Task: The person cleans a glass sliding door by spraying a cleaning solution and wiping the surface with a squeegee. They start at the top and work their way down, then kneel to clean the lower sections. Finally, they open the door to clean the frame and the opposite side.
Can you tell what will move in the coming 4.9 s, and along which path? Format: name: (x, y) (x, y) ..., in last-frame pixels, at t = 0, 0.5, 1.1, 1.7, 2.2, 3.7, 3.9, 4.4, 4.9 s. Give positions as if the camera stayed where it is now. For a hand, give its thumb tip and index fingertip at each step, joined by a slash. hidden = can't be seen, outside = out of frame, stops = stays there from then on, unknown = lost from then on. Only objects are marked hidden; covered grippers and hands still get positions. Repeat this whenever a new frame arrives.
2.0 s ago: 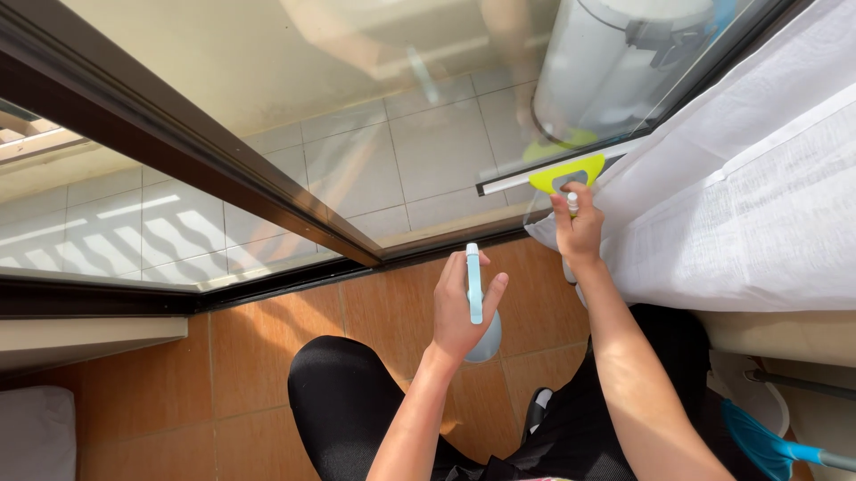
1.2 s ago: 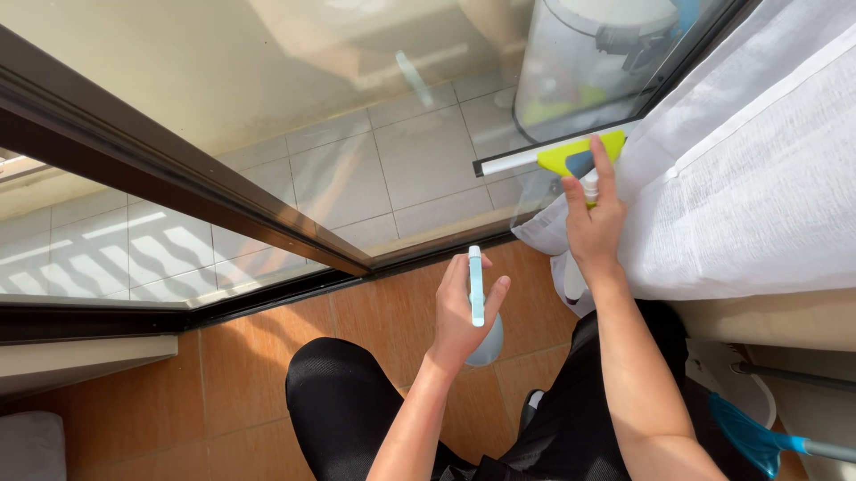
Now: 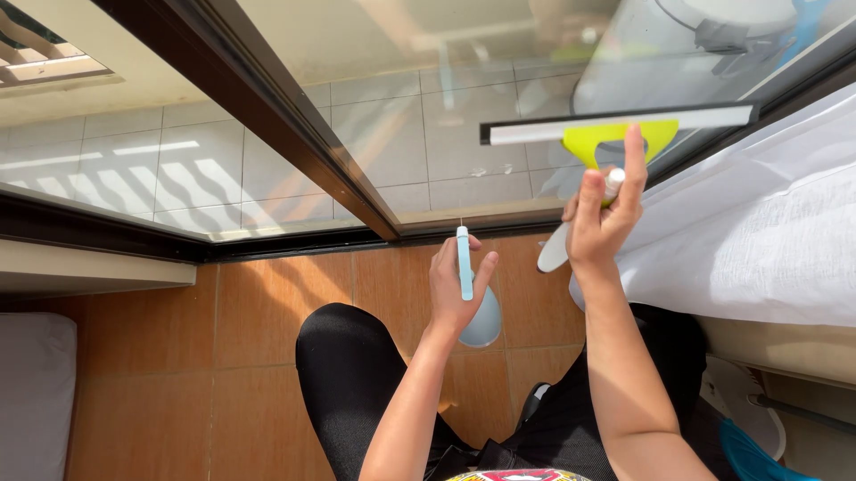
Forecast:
lime green and white squeegee: (615, 160) (521, 200) (500, 217) (502, 190) (507, 207) (644, 108) (595, 161) (766, 128) (626, 208)
light blue spray bottle: (475, 297) (444, 301) (444, 305) (434, 311) (419, 313) (494, 294) (502, 290) (524, 298) (548, 300)
left hand: (493, 256)/(478, 250) (457, 261)/(440, 254) (457, 265)/(439, 255) (447, 271)/(428, 262) (429, 272)/(410, 266) (513, 255)/(495, 245) (523, 252)/(505, 241) (550, 259)/(532, 248) (578, 266)/(560, 252)
right hand: (595, 171)/(634, 130) (507, 208)/(528, 184) (489, 224)/(501, 200) (487, 199)/(504, 174) (485, 217)/(500, 192) (604, 127)/(642, 89) (564, 172)/(599, 144) (706, 144)/(755, 114) (604, 214)/(629, 189)

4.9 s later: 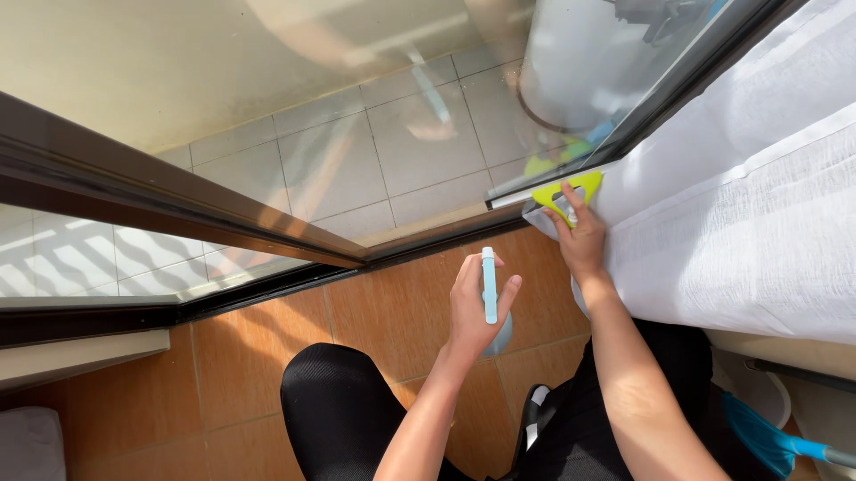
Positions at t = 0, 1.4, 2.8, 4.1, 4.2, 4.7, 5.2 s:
lime green and white squeegee: (568, 199) (501, 196) (445, 239) (442, 257) (447, 257) (448, 256) (556, 202)
light blue spray bottle: (494, 315) (431, 332) (405, 337) (406, 343) (408, 343) (422, 343) (443, 323)
left hand: (517, 276)/(499, 264) (443, 295)/(427, 285) (411, 303)/(394, 294) (409, 308)/(394, 299) (410, 305)/(395, 296) (429, 309)/(413, 300) (450, 287)/(435, 277)
right hand: (549, 209)/(566, 181) (479, 215)/(503, 183) (432, 249)/(441, 227) (434, 269)/(438, 252) (433, 263)/(439, 243) (440, 262)/(448, 249) (539, 217)/(554, 193)

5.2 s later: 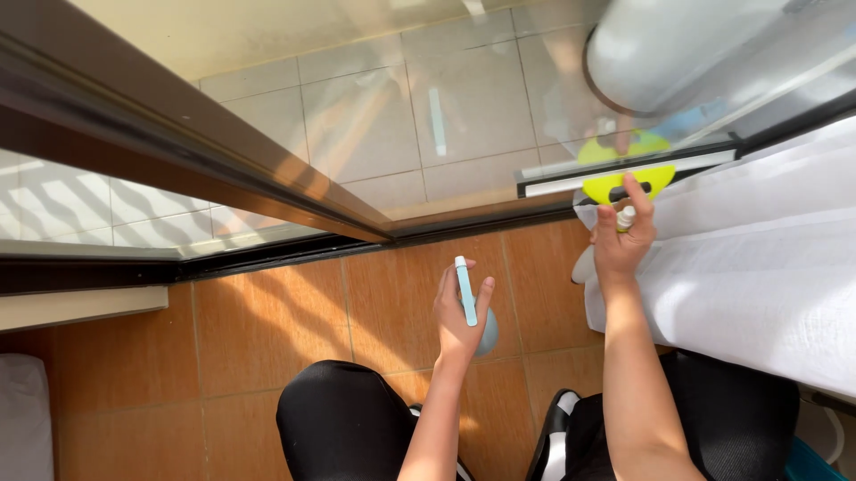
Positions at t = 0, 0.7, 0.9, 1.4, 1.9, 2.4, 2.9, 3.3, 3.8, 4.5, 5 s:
lime green and white squeegee: (627, 192) (598, 206) (582, 213) (581, 215) outside (606, 182) (599, 126) (658, 146) (584, 193) outside (684, 38)
light blue spray bottle: (476, 318) (499, 316) (499, 314) (503, 310) (488, 345) (465, 375) (452, 371) (471, 360) (484, 359) (455, 380) (414, 380)
left hand: (490, 278)/(472, 264) (516, 280)/(497, 265) (516, 278)/(497, 263) (522, 271)/(502, 253) (517, 291)/(489, 260) (498, 318)/(472, 283) (476, 313)/(445, 280) (500, 311)/(475, 281) (514, 307)/(490, 280) (479, 324)/(448, 291) (429, 322)/(397, 293)
right hand: (603, 208)/(626, 181) (576, 211)/(596, 191) (563, 218)/(577, 201) (559, 224)/(592, 197) outside (560, 196)/(602, 150) (548, 148)/(604, 83) (621, 170)/(650, 120) (560, 196)/(587, 172) (643, 45)/outside (561, 108)/(571, 85)

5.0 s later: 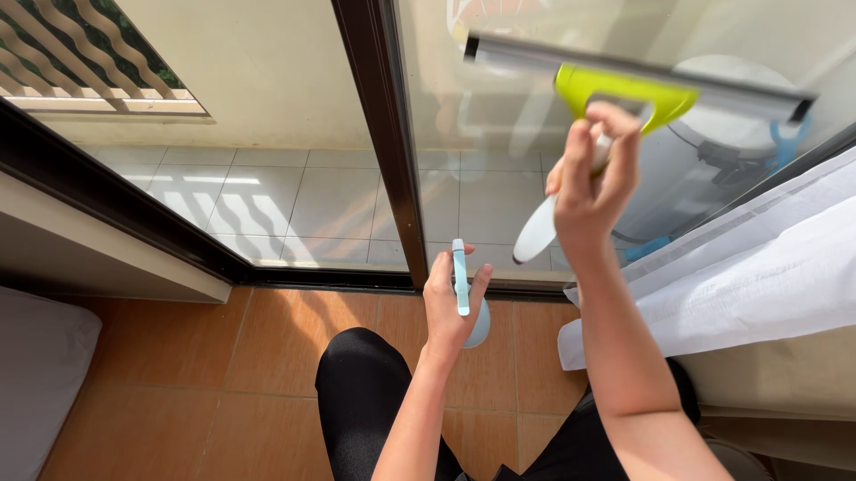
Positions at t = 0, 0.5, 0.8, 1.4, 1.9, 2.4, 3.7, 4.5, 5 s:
lime green and white squeegee: (618, 112) (527, 177) (556, 170) (508, 215) (457, 122) (474, 176) (508, 168) (574, 204) (577, 211)
light blue spray bottle: (469, 307) (449, 311) (441, 316) (439, 315) (429, 314) (413, 317) (412, 310) (475, 298) (513, 279)
left hand: (489, 267)/(471, 250) (464, 269)/(446, 253) (456, 273)/(439, 259) (450, 276)/(433, 262) (435, 272)/(419, 260) (418, 275)/(400, 265) (418, 268)/(400, 258) (491, 258)/(476, 243) (532, 243)/(519, 229)
right hand: (582, 129)/(586, 123) (506, 185)/(505, 200) (530, 183)/(535, 194) (486, 218)/(495, 232) (427, 136)/(436, 147) (450, 192)/(456, 203) (485, 178)/(495, 193) (552, 209)/(562, 224) (558, 213)/(564, 228)

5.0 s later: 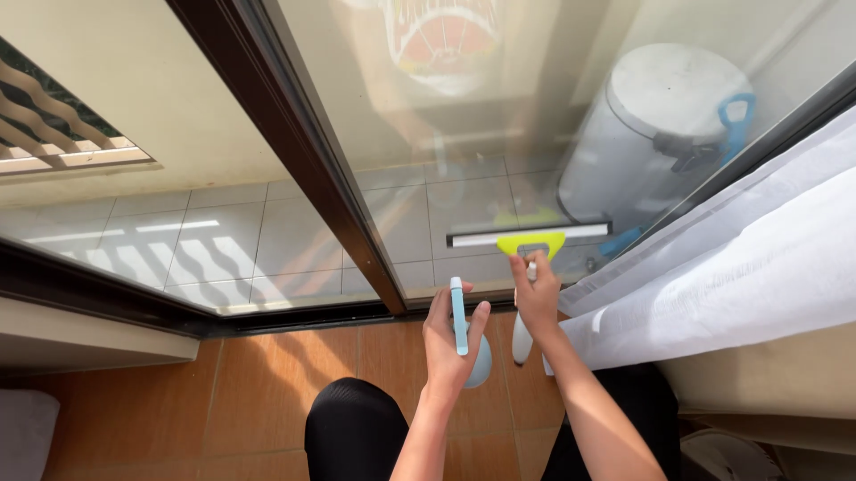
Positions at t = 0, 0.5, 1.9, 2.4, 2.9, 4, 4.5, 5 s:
lime green and white squeegee: (532, 251) (564, 252) hidden hidden hidden outside outside outside
light blue spray bottle: (469, 347) (448, 316) hidden hidden hidden hidden hidden hidden
left hand: (484, 305)/(469, 289) (464, 282)/(447, 266) unknown
right hand: (513, 256)/(522, 269) (536, 264)/(547, 261) unknown

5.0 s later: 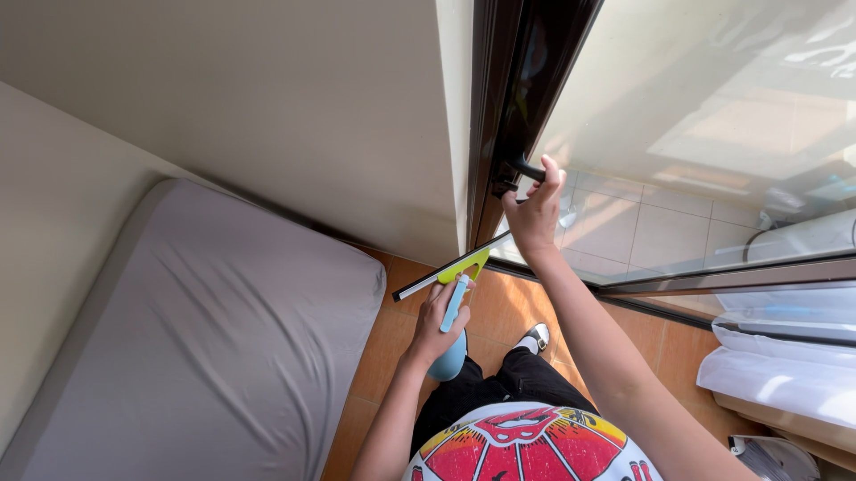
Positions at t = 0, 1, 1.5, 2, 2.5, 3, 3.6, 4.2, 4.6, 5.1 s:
lime green and white squeegee: (467, 269) (529, 248) (632, 207) (801, 126) outside outside (845, 98) outside outside (766, 89)
light blue spray bottle: (449, 338) (496, 310) (587, 266) (722, 176) outside outside (821, 32) outside outside (820, 55)
brown-framed sliding glass door with black handle: (695, 154) (787, 192) outside outside outside outside (821, 255) (724, 314) (724, 314) (659, 368)
left hand: (463, 308)/(471, 283) (519, 286)/(530, 263) (616, 244)/(633, 224) (762, 162)/(792, 144) outside outside (817, 65)/(838, 81) outside outside (789, 65)/(772, 79)
right hand: (509, 191)/(547, 158) (669, 200)/(675, 208) (850, 252)/outside outside outside outside (701, 148)/(723, 111) (693, 114)/(685, 129) (785, 123)/(776, 151) (560, 185)/(552, 177)

